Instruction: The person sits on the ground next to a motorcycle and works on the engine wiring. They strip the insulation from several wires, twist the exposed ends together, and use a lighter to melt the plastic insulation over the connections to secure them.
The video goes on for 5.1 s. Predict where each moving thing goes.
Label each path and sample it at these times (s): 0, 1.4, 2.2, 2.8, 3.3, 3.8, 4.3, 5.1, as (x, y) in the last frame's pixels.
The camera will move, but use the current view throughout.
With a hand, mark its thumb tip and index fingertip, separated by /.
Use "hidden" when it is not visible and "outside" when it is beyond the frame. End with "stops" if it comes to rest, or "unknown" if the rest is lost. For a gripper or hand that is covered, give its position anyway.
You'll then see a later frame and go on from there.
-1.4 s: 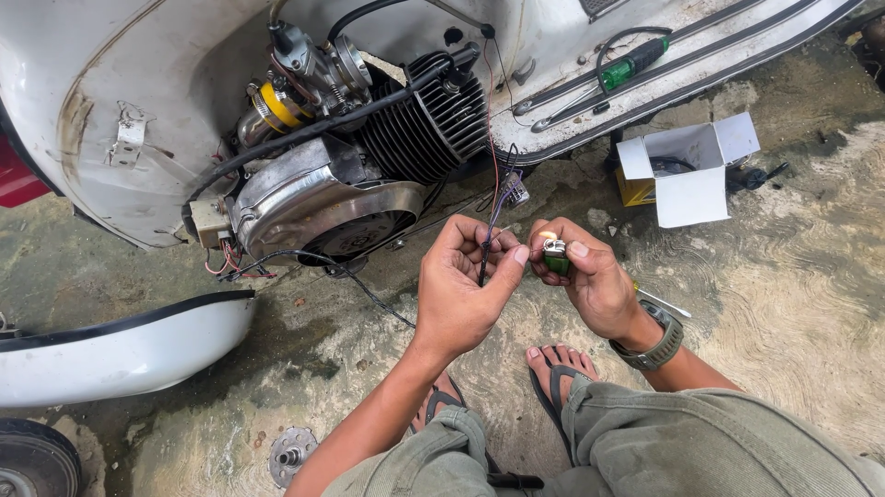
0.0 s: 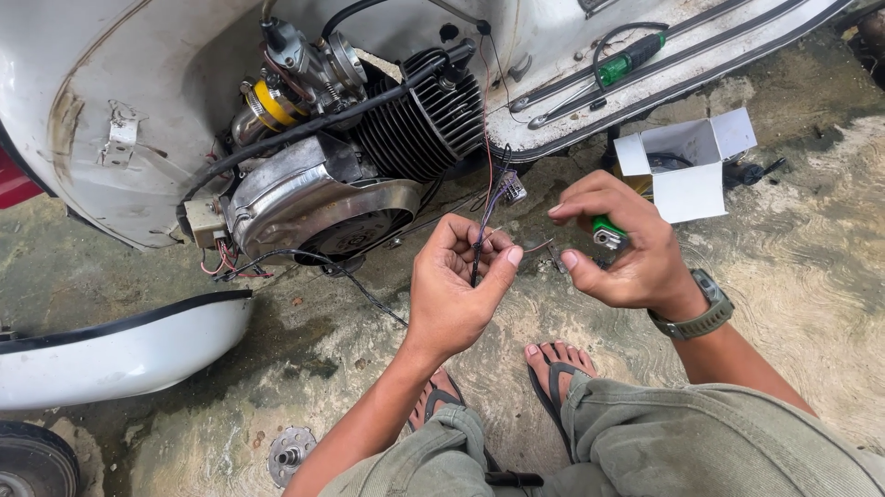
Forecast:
green lighter: (607, 233) (640, 243) (578, 252) (552, 253) stops
right hand: (562, 253)/(559, 215) (588, 227)/(578, 209) (554, 224)/(552, 230) (569, 236)/(535, 267) (567, 230)/(531, 261) stops

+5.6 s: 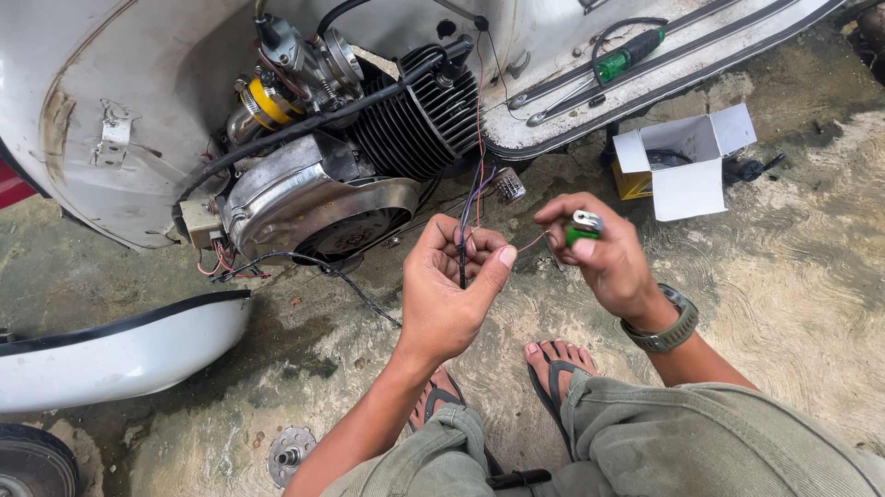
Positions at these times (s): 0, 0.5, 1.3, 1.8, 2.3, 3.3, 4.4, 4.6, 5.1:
green lighter: (582, 229) (605, 250) (674, 182) (553, 269) (503, 273) stops
black cable with purple wires: (462, 257) (463, 259) (442, 255) (449, 258) (456, 256) (479, 244) (476, 255) stops
left hand: (506, 252)/(473, 253) (508, 257)/(475, 255) (486, 253)/(454, 250) (490, 250)/(458, 251) (494, 248)/(466, 246) (485, 250)/(481, 222) (489, 247)/(489, 236) stops
right hand: (582, 244)/(540, 213) (558, 238)/(552, 227) (649, 176)/(648, 156) (581, 280)/(575, 246) (552, 249)/(539, 216) (517, 245)/(530, 222) (513, 249)/(528, 228) (516, 234)/(518, 222) (504, 223)/(499, 245)

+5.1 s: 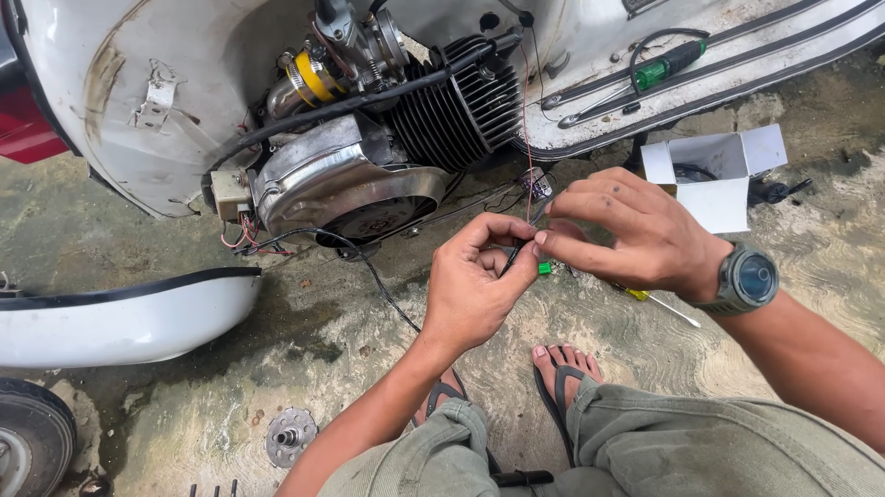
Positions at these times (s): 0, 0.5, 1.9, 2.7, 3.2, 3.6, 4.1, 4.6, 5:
black cable with purple wires: (514, 253) (509, 254) (521, 257) (528, 271) (532, 289) (537, 299) (533, 281) (505, 221) (508, 237)
left hand: (531, 247)/(532, 233) (531, 247)/(533, 231) (537, 252)/(514, 232) (543, 274)/(524, 251) (548, 292)/(534, 271) (550, 302)/(544, 294) (532, 294)/(520, 278) (497, 265)/(487, 232) (491, 275)/(499, 248)
right hand: (552, 216)/(545, 238) (551, 231)/(549, 230) (571, 244)/(565, 242) (567, 270)/(564, 262) (570, 283)/(567, 280) (529, 253)/(556, 207) (627, 142)/(626, 133) (666, 39)/(670, 28) (649, 63)/(648, 55)

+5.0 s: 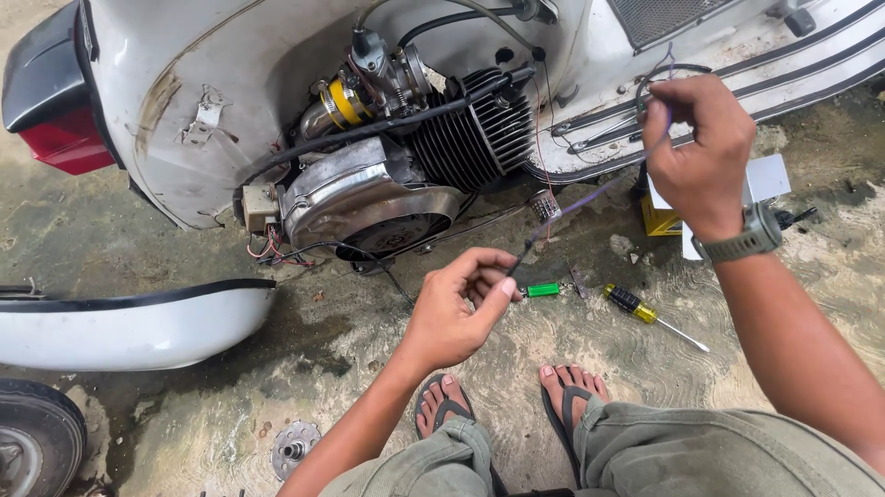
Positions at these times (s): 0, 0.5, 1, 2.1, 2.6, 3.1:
black cable with purple wires: (527, 250) (563, 318) (566, 326) (652, 253) stops
thin red wire: (541, 159) (541, 159) (541, 159) (544, 154) (561, 141) (558, 148)
thin black wire: (550, 94) (550, 94) (550, 94) (559, 91) (576, 80) (601, 94)
left hand: (507, 287)/(515, 262) (519, 288)/(528, 275) (580, 223)/(571, 217) (536, 228)/(562, 229) (540, 217)/(569, 212) (540, 224)/(559, 205)
right hand: (657, 97)/(655, 90) (673, 192)/(683, 175) (638, 297)/(654, 295) (572, 131)/(577, 130) (571, 131)/(577, 128) (631, 169)/(613, 155)

